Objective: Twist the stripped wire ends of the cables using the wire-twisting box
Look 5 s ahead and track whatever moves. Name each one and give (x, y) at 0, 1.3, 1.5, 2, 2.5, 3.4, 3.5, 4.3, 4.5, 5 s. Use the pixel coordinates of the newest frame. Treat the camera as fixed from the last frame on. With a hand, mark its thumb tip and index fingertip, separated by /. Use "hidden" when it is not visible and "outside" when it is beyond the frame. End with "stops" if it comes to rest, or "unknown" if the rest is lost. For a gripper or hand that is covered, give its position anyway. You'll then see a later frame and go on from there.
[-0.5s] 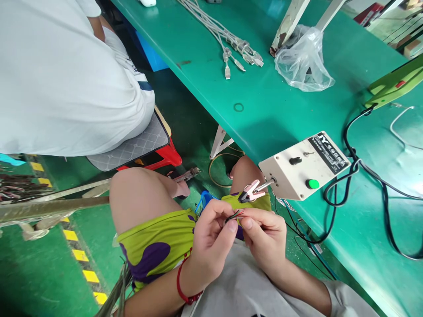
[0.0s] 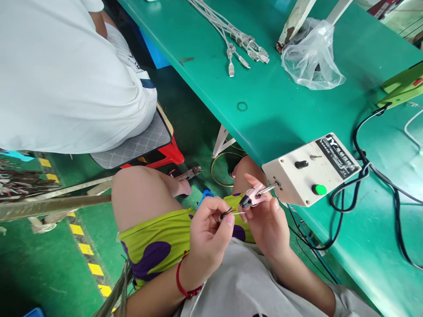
grey cable with stripped coloured wire ends: (229, 213) (229, 209) (227, 211) (223, 215) (227, 213) (230, 209) (230, 209) (236, 235) (243, 240) (244, 238)
left hand: (230, 212)/(228, 215) (233, 208)/(228, 214) (228, 210)/(224, 215) (226, 213)/(222, 218) (234, 211)/(229, 216) (237, 208)/(234, 213) (236, 210)/(233, 213) (238, 236)/(236, 235) (245, 241)/(244, 238) (250, 237)/(247, 234)
right hand: (271, 196)/(246, 181) (258, 214)/(238, 191) (250, 207)/(236, 187) (257, 205)/(245, 185) (271, 186)/(248, 185) (255, 210)/(240, 180) (250, 214)/(238, 181) (250, 237)/(245, 231) (251, 233)/(248, 234) (253, 232)/(251, 234)

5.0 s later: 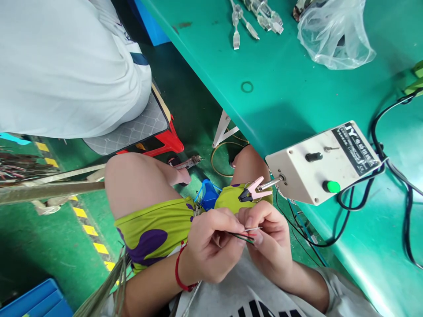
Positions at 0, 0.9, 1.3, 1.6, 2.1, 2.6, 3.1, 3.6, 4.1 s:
grey cable with stripped coloured wire ends: (241, 236) (251, 260) (252, 263) (244, 251) (247, 248) (239, 238) (235, 227) (219, 211) (226, 207)
left hand: (247, 236)/(245, 234) (261, 270)/(252, 263) (256, 260)/(250, 266) (253, 249)/(244, 250) (249, 257)/(248, 255) (239, 241)/(240, 240) (238, 231)/(236, 226) (229, 210)/(228, 210) (232, 208)/(229, 206)
right hand: (251, 231)/(249, 231) (255, 236)/(251, 239) (248, 237)/(245, 239) (257, 263)/(250, 255) (251, 237)/(247, 236) (244, 243)/(241, 237) (252, 227)/(250, 226) (262, 193)/(237, 187) (273, 188)/(248, 170)

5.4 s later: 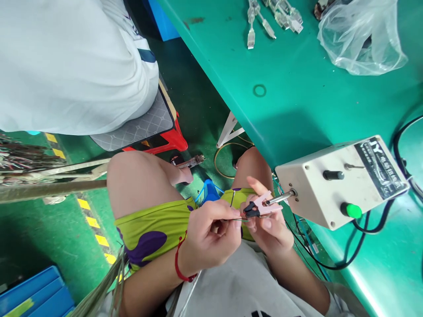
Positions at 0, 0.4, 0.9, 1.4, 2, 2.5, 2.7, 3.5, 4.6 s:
grey cable with stripped coloured wire ends: (233, 219) (229, 222) (228, 227) (231, 224) (232, 220) (234, 221) (234, 222) (224, 224) (234, 222)
left hand: (239, 220)/(238, 220) (231, 223)/(232, 224) (229, 227)/(230, 227) (233, 223)/(232, 223) (235, 218)/(236, 221) (238, 219)/(238, 223) (238, 221)/(237, 222) (224, 224)/(225, 224) (241, 221)/(238, 224)
right hand: (262, 215)/(249, 184) (255, 215)/(247, 199) (273, 219)/(259, 188) (284, 207)/(257, 192) (283, 201)/(259, 194) (285, 205)/(252, 191) (309, 237)/(248, 183) (283, 217)/(249, 184) (284, 202)/(258, 195)

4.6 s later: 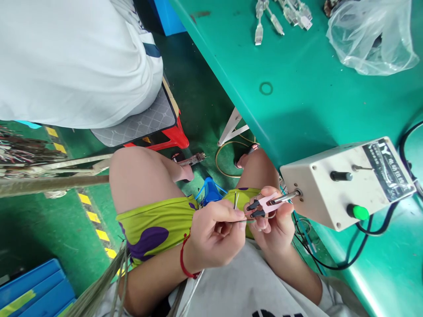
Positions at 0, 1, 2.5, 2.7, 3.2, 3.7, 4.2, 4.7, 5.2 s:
right hand: (291, 201)/(263, 194) (263, 214)/(246, 191) (287, 205)/(258, 190) (291, 201)/(260, 195) (289, 199)/(265, 196) (260, 217)/(252, 199) (252, 213)/(260, 200) (263, 221)/(255, 181) (267, 215)/(253, 192)

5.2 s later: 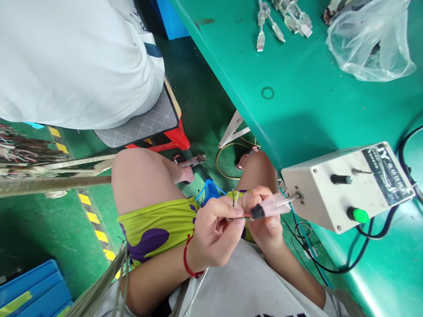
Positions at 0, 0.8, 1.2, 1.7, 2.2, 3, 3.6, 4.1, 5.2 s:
grey cable with stripped coloured wire ends: (238, 217) (230, 226) (233, 221) (240, 217) (239, 220) (234, 222) (235, 221) (239, 220) (241, 220)
left hand: (241, 219)/(241, 221) (233, 226)/(234, 229) (236, 222)/(237, 223) (246, 220)/(242, 222) (242, 222)/(243, 223) (234, 225)/(236, 224) (239, 225)/(239, 225) (245, 220)/(243, 222) (245, 223)/(245, 223)
right hand: (269, 217)/(254, 194) (288, 214)/(262, 194) (292, 208)/(262, 190) (290, 200)/(267, 195) (289, 219)/(260, 178) (274, 224)/(252, 196) (293, 199)/(261, 193) (293, 200)/(263, 196) (251, 221)/(249, 212)

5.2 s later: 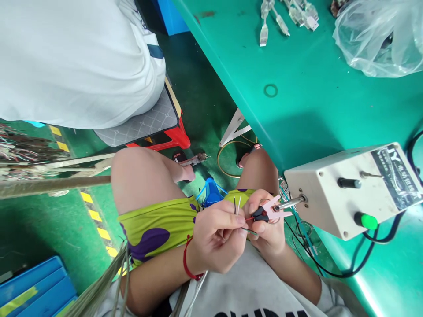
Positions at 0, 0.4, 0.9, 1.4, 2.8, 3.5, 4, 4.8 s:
grey cable with stripped coloured wire ends: (242, 225) (241, 225) (239, 226) (231, 226) (240, 221) (241, 222) (240, 224) (232, 228)
left hand: (246, 227)/(246, 228) (245, 227)/(245, 230) (242, 227)/(242, 229) (233, 226)/(233, 228) (245, 225)/(245, 226) (245, 224)/(244, 227) (246, 227)/(244, 228) (235, 229)/(236, 232)
right hand: (252, 227)/(250, 215) (247, 235)/(245, 206) (240, 239)/(251, 225) (284, 236)/(262, 193) (291, 224)/(257, 196) (250, 223)/(251, 210) (255, 223)/(252, 187) (268, 230)/(255, 182)

